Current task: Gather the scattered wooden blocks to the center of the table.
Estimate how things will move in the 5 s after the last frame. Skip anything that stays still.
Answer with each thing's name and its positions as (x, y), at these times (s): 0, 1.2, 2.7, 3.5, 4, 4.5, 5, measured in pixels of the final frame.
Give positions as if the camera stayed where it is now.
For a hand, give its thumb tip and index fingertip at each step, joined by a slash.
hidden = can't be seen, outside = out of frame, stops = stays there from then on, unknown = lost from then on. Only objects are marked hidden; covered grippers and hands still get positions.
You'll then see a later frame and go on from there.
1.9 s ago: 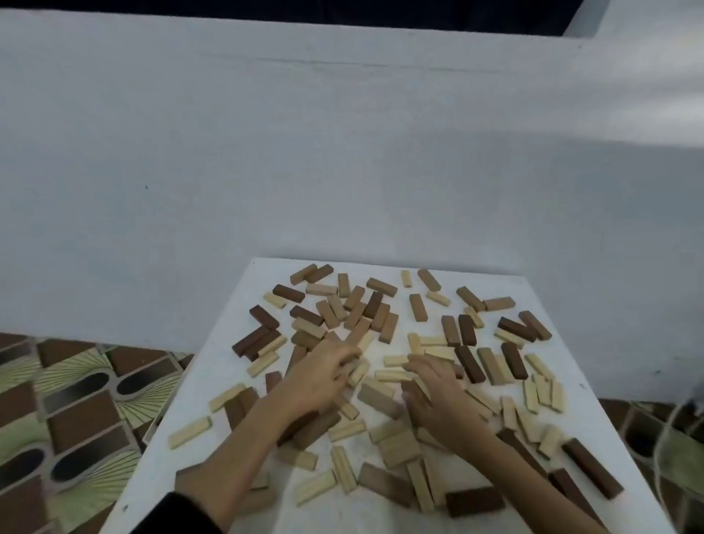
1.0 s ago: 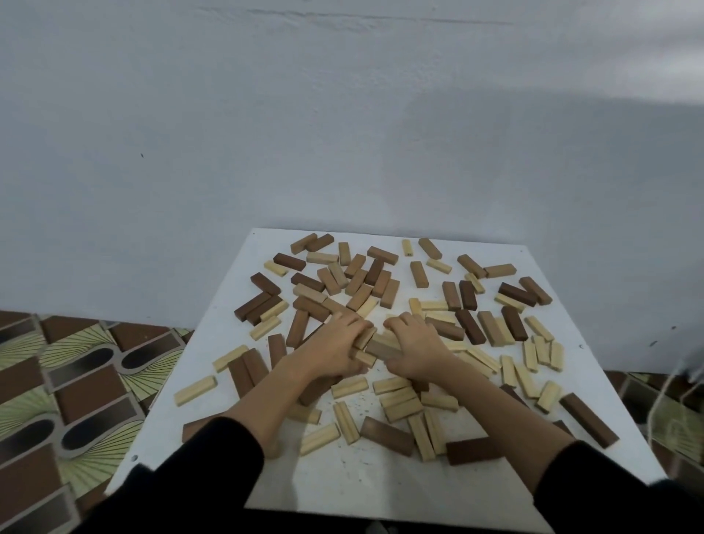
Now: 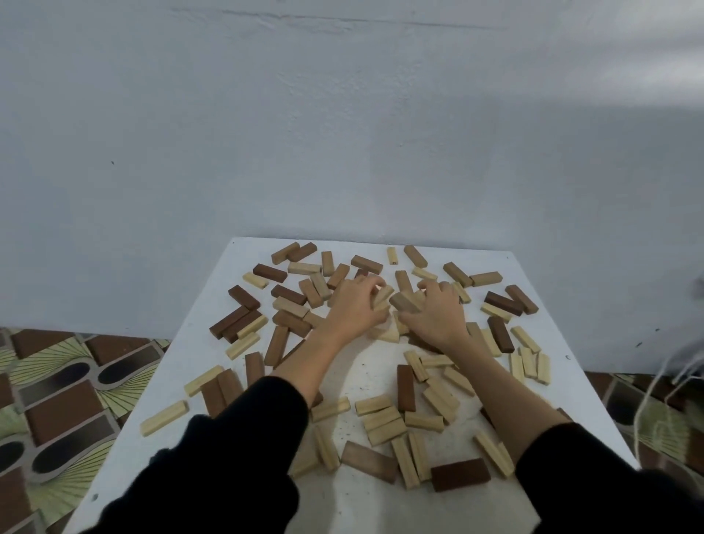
handful of dark and light blocks: (239, 323) (251, 313) (276, 314) (347, 286) hidden hidden hidden
handful of brown and tan blocks: (290, 308) (283, 304) (337, 304) (397, 303) hidden hidden hidden
pair of light wooden blocks: (184, 400) (184, 400) hidden hidden (196, 388) (211, 374) (240, 368)
handful of brown wooden blocks: hidden (294, 355) (294, 355) (294, 355) (285, 355) (282, 349) (294, 340)
left hand: (389, 313)/(386, 284) (249, 335)/(255, 286) (277, 330)/(281, 306) (354, 305)/(364, 265) (211, 376)/(222, 349) (204, 372)/(214, 357) (237, 353)/(246, 341)
right hand: (400, 311)/(419, 283) (283, 324)/(278, 288) (331, 327)/(336, 282) (378, 310)/(393, 280) (312, 362)/(265, 339) (289, 358)/(266, 331) (290, 360)/(297, 327)

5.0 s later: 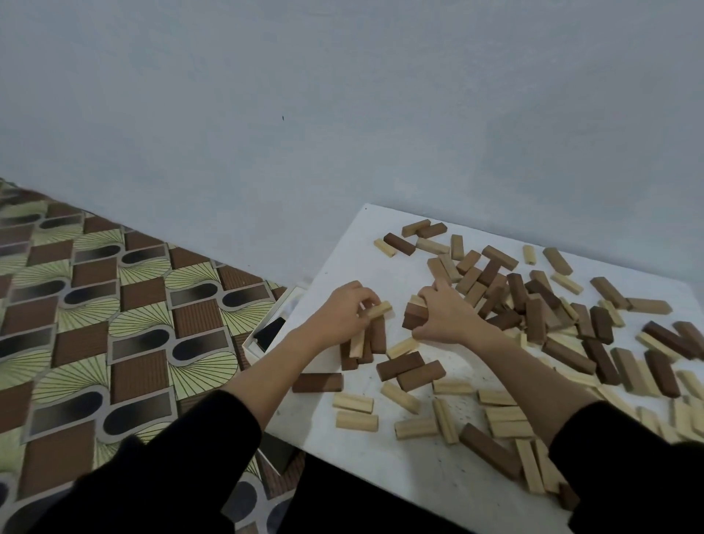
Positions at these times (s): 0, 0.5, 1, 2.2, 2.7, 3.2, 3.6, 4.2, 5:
pair of light wooden blocks: (366, 325) (383, 320) (382, 314) (478, 300) (480, 306) (480, 306) (480, 306) (480, 306) hidden
handful of brown wooden blocks: (416, 314) (418, 316) (422, 316) (508, 307) hidden hidden hidden hidden hidden
handful of brown and dark blocks: (399, 242) (399, 242) (399, 242) (399, 242) (406, 242) (405, 237) (402, 236) (409, 238) (463, 281)
brown and light block pair: (432, 239) (432, 239) (432, 239) (432, 239) (432, 239) (428, 237) (433, 231) (464, 232) (516, 300)
left hand: (370, 310)/(378, 301) (394, 336)/(383, 304) (390, 329)/(376, 307) (500, 298)/(480, 272) (388, 251)/(406, 224) (399, 246)/(416, 221) (392, 246)/(402, 219) (411, 254)/(409, 224) (480, 291)/(465, 259)
right hand: (413, 331)/(422, 303) (412, 331)/(422, 297) (418, 335)/(428, 304) (495, 322)/(505, 285) (467, 255)/(472, 238) (426, 245)/(431, 226) (434, 239)/(436, 229) (459, 243)/(465, 229) (515, 306)/(527, 281)

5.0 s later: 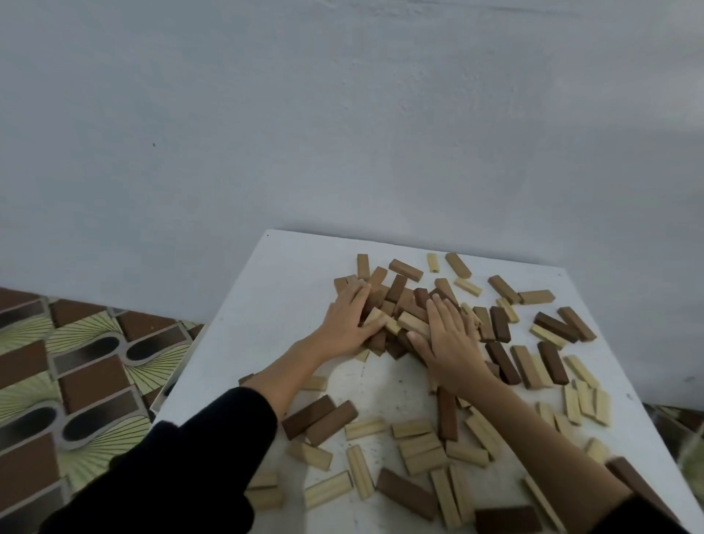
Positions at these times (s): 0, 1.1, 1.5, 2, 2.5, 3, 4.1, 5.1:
handful of reddish-brown blocks: hidden (238, 413) (236, 423) (251, 405) (341, 314) (391, 307) (374, 309) (374, 309)
handful of dark and light blocks: (319, 418) (311, 412) (305, 404) (299, 398) (402, 310) (424, 315) (427, 321) (427, 321)
handful of light wooden blocks: (263, 489) (263, 489) (263, 489) (263, 489) (263, 489) hidden (272, 471) (330, 456)
handful of light wooden blocks: (363, 454) (363, 454) (363, 454) (363, 454) (363, 454) (363, 454) (360, 432) (404, 429)
left hand: (384, 315)/(368, 281) (226, 435)/(243, 384) (226, 451)/(243, 379) (252, 440)/(254, 373) (349, 343)/(341, 300) (403, 320)/(393, 288) (272, 497)/(282, 448) (331, 474)/(335, 425)
right hand: (413, 330)/(426, 296) (301, 422)/(284, 372) (310, 430)/(284, 377) (298, 433)/(289, 367) (393, 338)/(402, 285) (414, 325)/(428, 292) (361, 453)/(339, 412) (402, 458)/(387, 404)

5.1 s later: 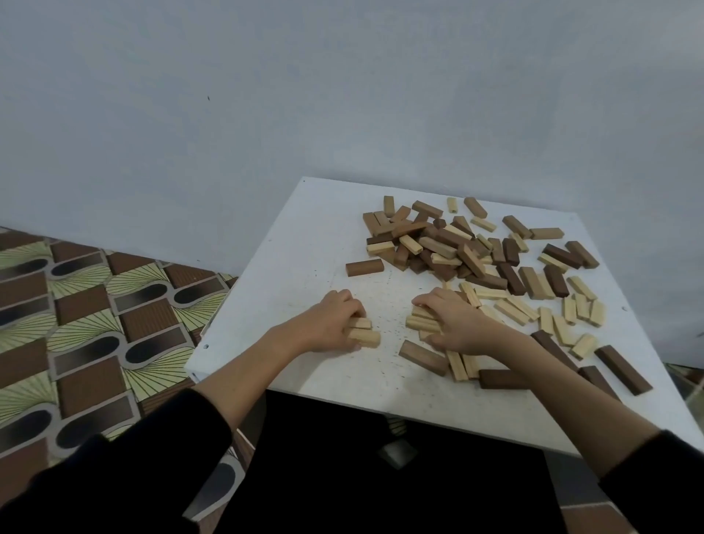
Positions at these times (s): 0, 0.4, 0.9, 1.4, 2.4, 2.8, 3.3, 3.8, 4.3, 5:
handful of light wooden blocks: (363, 331) (362, 320) (366, 302) (375, 238) (370, 246) (370, 246) (370, 246) (370, 246) hidden hidden
handful of light wooden blocks: (424, 320) (418, 316) (413, 297) (411, 234) (411, 230) (411, 230) (411, 230) (411, 230) hidden hidden
brown wooden blocks: (424, 357) (424, 357) (424, 357) (424, 357) (424, 357) (424, 347) (466, 316) (468, 308) (392, 215) (383, 212)
handful of light wooden blocks: (490, 323) (490, 323) (490, 323) (490, 323) (490, 323) (493, 318) (495, 314) (499, 306) (447, 233) (427, 223)
left hand: (364, 343)/(367, 312) (364, 329)/(366, 303) (369, 311)/(365, 293) (383, 244)/(370, 230) (421, 301)/(423, 295) (418, 354)/(423, 337) (456, 302)/(478, 295) (459, 309)/(469, 297) (391, 220)/(387, 220) (395, 213)/(387, 204)
right hand: (422, 336)/(410, 298) (413, 326)/(404, 289) (408, 301)/(405, 268) (411, 232)/(410, 206) (483, 278)/(480, 265) (478, 317)/(505, 292) (479, 320)/(504, 287) (483, 313)/(505, 289) (435, 243)/(449, 214) (413, 237)/(426, 207)

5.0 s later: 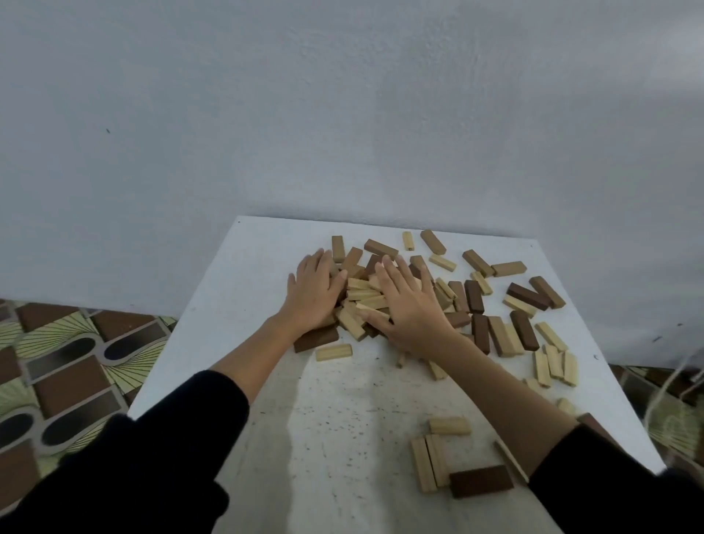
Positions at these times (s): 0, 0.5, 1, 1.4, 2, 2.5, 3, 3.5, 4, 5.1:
brown wooden blocks: (328, 270) (318, 287) (318, 287) (318, 287) hidden hidden hidden hidden hidden hidden
handful of light and dark blocks: (430, 462) (430, 462) (439, 458) (436, 435) (488, 464) (463, 447) (399, 403) (320, 281) (327, 279) hidden
handful of light and dark blocks: (524, 463) (524, 463) (513, 449) (505, 443) (539, 435) (506, 429) (442, 409) (445, 300) (418, 294) hidden
handful of light wooden blocks: (556, 359) (556, 359) (556, 359) (556, 359) (556, 359) (556, 359) (556, 359) (556, 359) (556, 359) (554, 343)
left hand: (342, 269)/(333, 255) (401, 376)/(433, 363) (437, 472)/(453, 442) (441, 446)/(452, 414) (495, 469)/(499, 420) (474, 458)/(472, 411) (412, 405)/(404, 367) (324, 280)/(316, 270) (340, 275)/(328, 277) (491, 326)/(522, 313)
right hand: (362, 308)/(378, 261) (466, 378)/(462, 343) (527, 467)/(508, 438) (507, 461)/(509, 439) (547, 453)/(550, 428) (494, 430)/(524, 412) (441, 421)/(449, 395) (432, 292)/(445, 283) (404, 295)/(419, 276) (525, 351)/(561, 328)

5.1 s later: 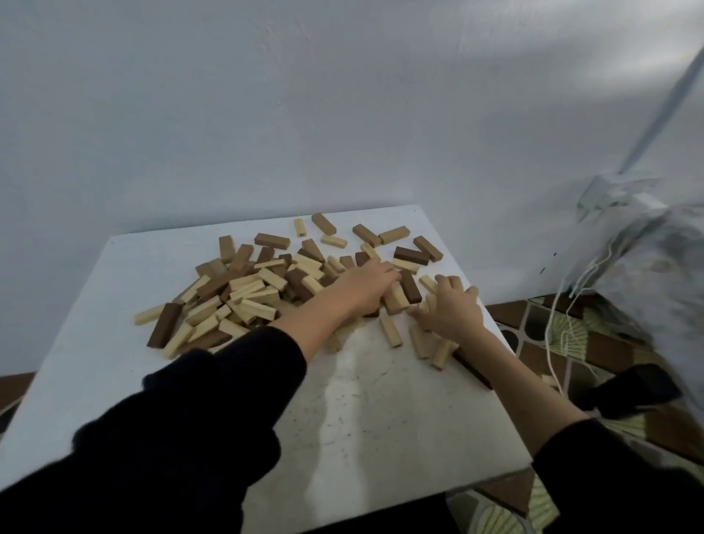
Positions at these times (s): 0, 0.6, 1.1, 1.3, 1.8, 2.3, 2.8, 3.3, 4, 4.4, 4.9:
handful of tan and dark blocks: (400, 292) (403, 300) (406, 297) (409, 279) (253, 244) (204, 285) hidden hidden hidden hidden hidden
handful of light wooden blocks: (431, 291) (428, 291) (428, 288) (436, 275) (338, 248) (293, 275) (299, 278) (305, 281) stops
long dark brown block: (473, 369) (473, 369) (473, 369) (473, 369) (473, 369) (473, 369) (473, 369) (458, 351) (438, 347) (430, 337) (430, 336)
left hand: (374, 289)/(400, 270) (388, 309)/(415, 280) (396, 315)/(413, 284) (403, 296)/(411, 267) (263, 258)/(252, 239) (213, 286)/(203, 267) (305, 278)/(305, 251) (389, 326)/(400, 312) (392, 343)/(446, 320) (417, 372)/(430, 327) (422, 375)/(438, 307)
right hand: (407, 303)/(436, 276) (416, 302)/(431, 278) (413, 288)/(434, 272) (425, 281)/(439, 264) (324, 261)/(337, 240) (271, 273)/(289, 262) (378, 303)/(390, 286) (461, 348)/(465, 331) (462, 343)/(458, 306) (466, 343)/(456, 308) (459, 340)/(446, 312)

